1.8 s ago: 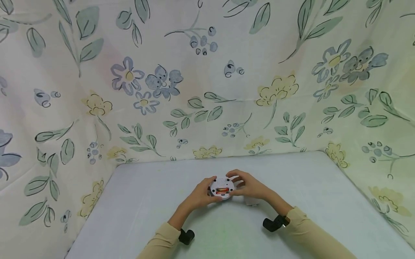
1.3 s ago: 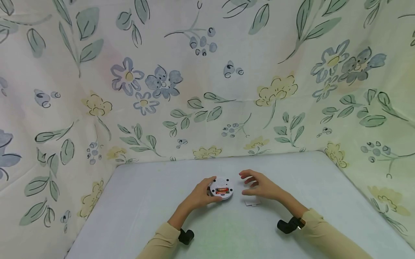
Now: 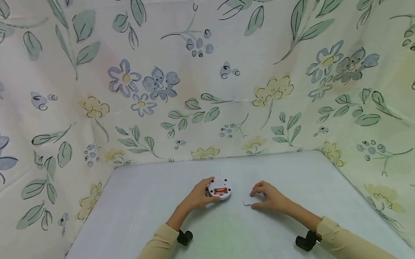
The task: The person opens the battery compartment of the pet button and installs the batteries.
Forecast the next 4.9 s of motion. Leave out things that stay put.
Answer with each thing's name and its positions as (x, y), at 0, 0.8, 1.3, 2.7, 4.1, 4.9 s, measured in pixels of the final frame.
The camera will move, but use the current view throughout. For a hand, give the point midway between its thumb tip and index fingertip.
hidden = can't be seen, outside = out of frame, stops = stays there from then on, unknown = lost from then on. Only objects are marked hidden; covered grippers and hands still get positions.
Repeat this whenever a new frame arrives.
white battery cover: (250, 201) (250, 199) (246, 192) (228, 187) (221, 191) (220, 190)
right hand: (251, 203) (251, 202) (247, 195) (228, 190) (223, 194) (222, 193)

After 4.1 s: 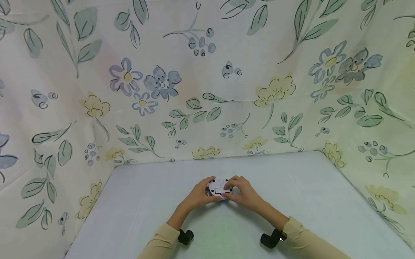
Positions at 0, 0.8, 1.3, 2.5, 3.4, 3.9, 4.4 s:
right hand: (224, 194) (222, 194) (223, 185) stops

